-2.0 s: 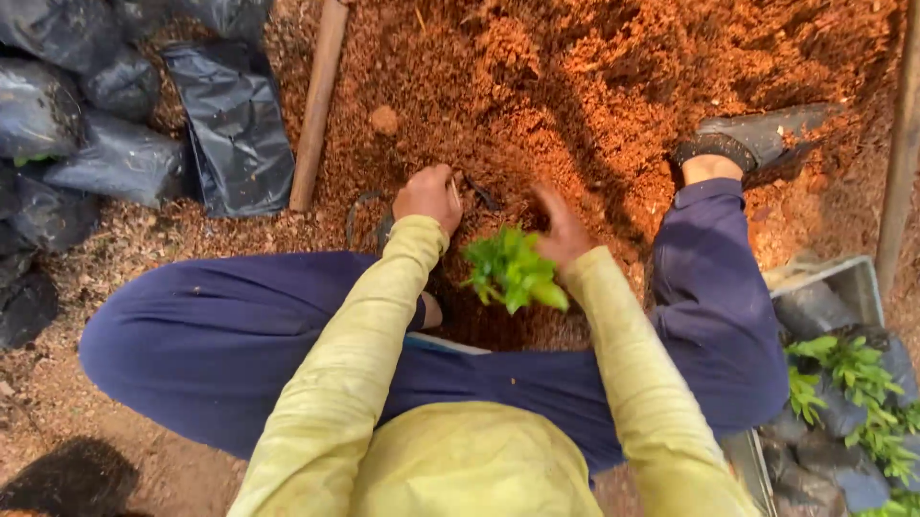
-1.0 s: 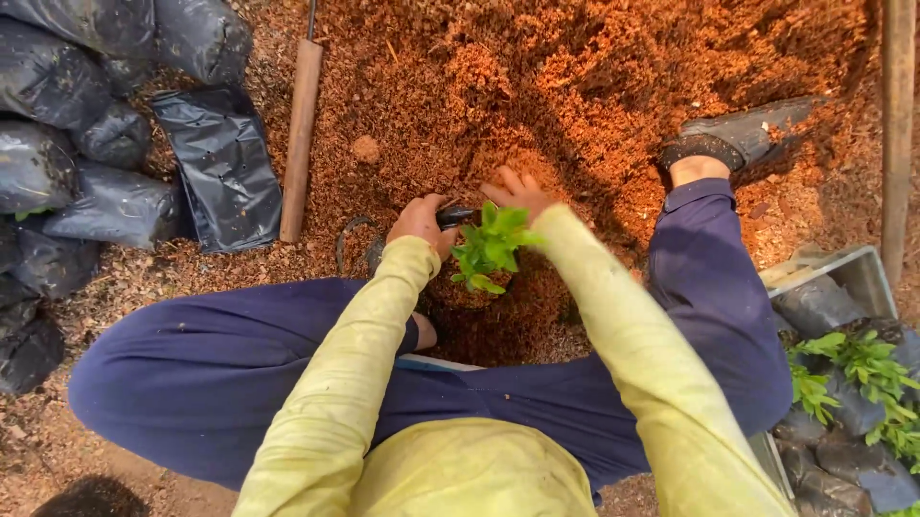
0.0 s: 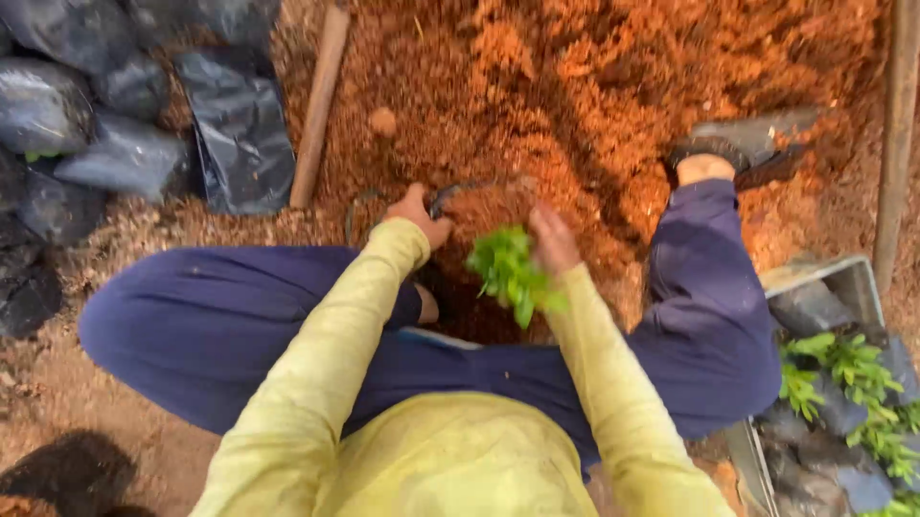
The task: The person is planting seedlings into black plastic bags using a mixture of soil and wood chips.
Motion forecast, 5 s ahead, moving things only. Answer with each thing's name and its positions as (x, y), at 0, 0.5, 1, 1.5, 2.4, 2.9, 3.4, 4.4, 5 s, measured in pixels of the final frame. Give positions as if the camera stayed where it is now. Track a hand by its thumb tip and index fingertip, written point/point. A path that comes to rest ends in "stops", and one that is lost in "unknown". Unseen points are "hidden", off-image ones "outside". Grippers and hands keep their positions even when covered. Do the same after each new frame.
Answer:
left hand: (449, 226)/(432, 207) (460, 199)/(461, 181) (450, 210)/(439, 189) (458, 201)/(462, 179) (502, 255)/(485, 254) (491, 250)/(478, 249) (454, 219)/(443, 202) (451, 219)/(435, 196) (456, 177)/(456, 169)
right hand: (523, 223)/(522, 214) (496, 203)/(517, 173) (533, 188)/(536, 159) (522, 237)/(505, 219) (534, 247)/(518, 214) (500, 235)/(496, 215) (518, 228)/(515, 212) (533, 213)/(520, 200) (495, 215)/(497, 210)

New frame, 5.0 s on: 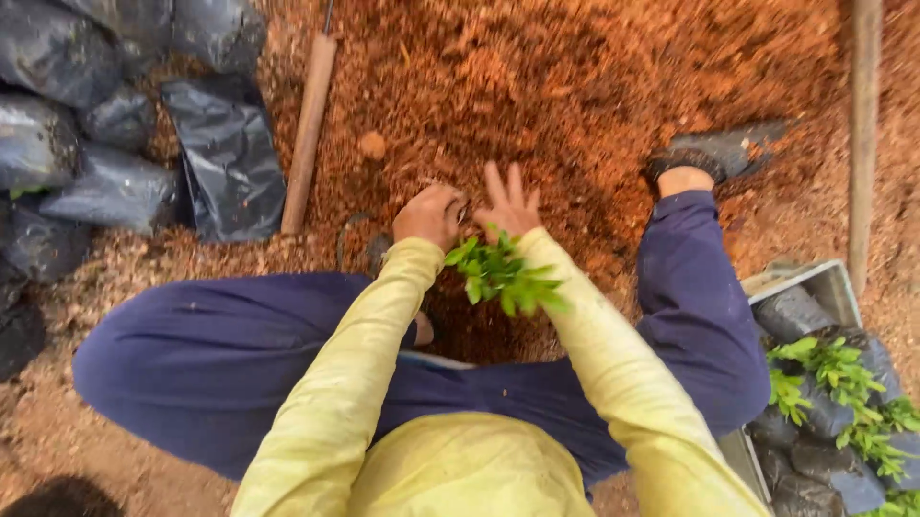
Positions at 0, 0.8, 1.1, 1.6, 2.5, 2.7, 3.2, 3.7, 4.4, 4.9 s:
left hand: (458, 197)/(458, 190) (446, 224)/(433, 210) (446, 230)/(433, 218) (516, 264)/(507, 257) (439, 222)/(418, 211) (434, 216)/(430, 202) (448, 224)/(433, 196) (438, 230)/(400, 213) (441, 240)/(423, 228) (511, 266)/(500, 265)
right hand: (496, 234)/(497, 229) (526, 222)/(512, 226) (593, 155)/(623, 120) (533, 246)/(542, 223) (492, 230)/(491, 201) (486, 219)/(497, 176) (514, 264)/(517, 221) (502, 198)/(489, 172) (487, 295)/(505, 261) (499, 268)/(506, 213)

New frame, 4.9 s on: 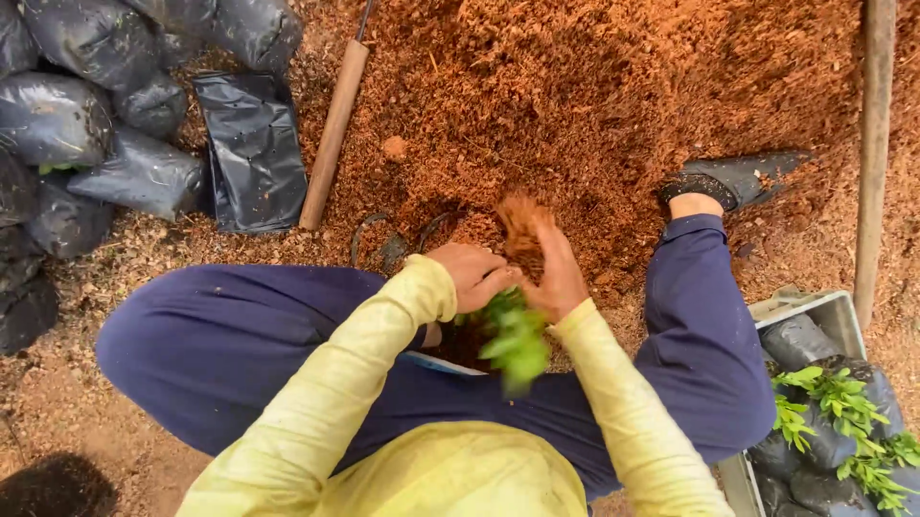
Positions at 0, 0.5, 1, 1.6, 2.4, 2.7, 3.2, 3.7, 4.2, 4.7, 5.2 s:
left hand: (513, 279)/(500, 277) (459, 231)/(442, 211) (453, 243)/(437, 218) (453, 215)/(427, 203) (456, 228)/(458, 213) (461, 233)/(450, 217) (463, 228)/(469, 212) (453, 245)/(430, 222) (475, 223)/(477, 216) (475, 247)/(466, 238) (513, 268)/(514, 271)
right hand: (500, 280)/(508, 226) (491, 267)/(492, 241) (530, 173)/(543, 109) (508, 268)/(518, 218) (504, 276)/(488, 244) (507, 247)/(510, 239) (508, 232)/(500, 223) (530, 249)/(533, 229) (494, 250)/(496, 215) (460, 214)/(443, 204) (511, 273)/(522, 235)

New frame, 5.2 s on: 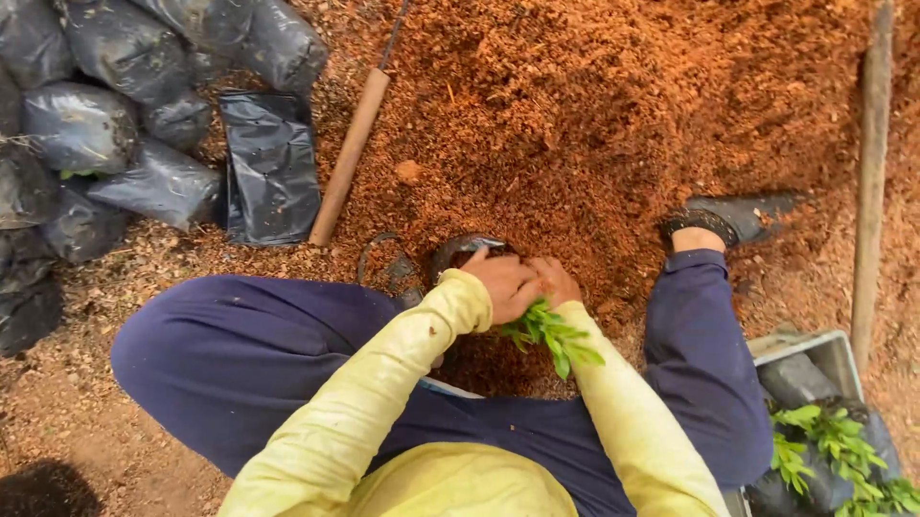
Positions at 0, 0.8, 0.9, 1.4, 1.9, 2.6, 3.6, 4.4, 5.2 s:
left hand: (535, 284)/(534, 287) (478, 241)/(446, 225) (471, 253)/(438, 232) (488, 236)/(477, 209) (491, 237)/(482, 218) (487, 233)/(484, 217) (480, 232)/(486, 219) (478, 233)/(457, 217) (487, 233)/(486, 226)
right hand: (524, 287)/(537, 251) (521, 267)/(518, 248) (525, 263)/(520, 239) (530, 268)/(528, 240) (551, 276)/(535, 273) (508, 245)/(525, 216) (518, 262)/(498, 242) (520, 253)/(526, 230) (527, 261)/(509, 231)

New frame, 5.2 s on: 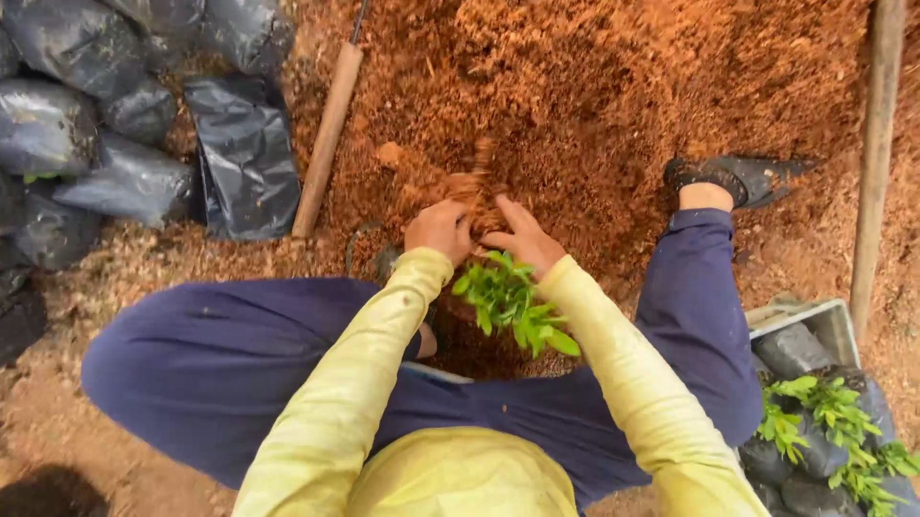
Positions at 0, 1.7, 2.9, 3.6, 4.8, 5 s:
black plastic planting bag with green seedling: (484, 269) (485, 258) (448, 272) (460, 267) (467, 258) (469, 256)
left hand: (468, 224)/(467, 217) (473, 238)/(464, 227) (493, 317)/(474, 314) (443, 258)/(405, 238) (447, 279)/(412, 275) (442, 287)/(426, 296)

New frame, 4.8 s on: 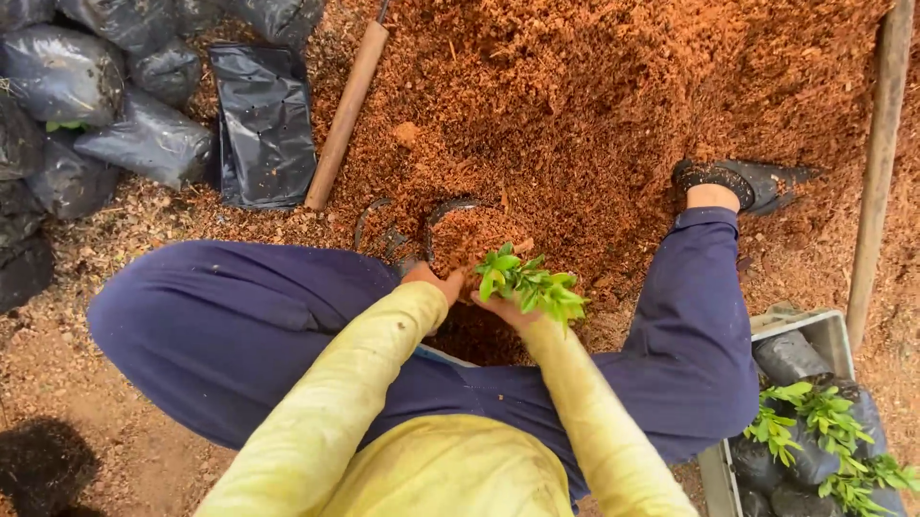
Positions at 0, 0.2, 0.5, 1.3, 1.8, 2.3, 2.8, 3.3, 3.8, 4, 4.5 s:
left hand: (460, 272)/(425, 266) (455, 279)/(437, 287) (461, 273)/(445, 284) (456, 225)/(432, 206) (455, 222)/(434, 205) (462, 219)/(430, 209) (462, 223)/(457, 200) (460, 226)/(462, 209) (469, 234)/(447, 217) (459, 238)/(445, 219) (475, 221)/(483, 206)
right hand: (479, 293)/(500, 262) (471, 293)/(492, 262) (483, 300)/(494, 291) (543, 262)/(547, 237) (554, 233)/(558, 223) (527, 227)/(521, 203) (500, 238)/(509, 213) (515, 226)/(515, 196) (521, 236)/(517, 214) (518, 260)/(524, 237) (501, 252)/(504, 240)

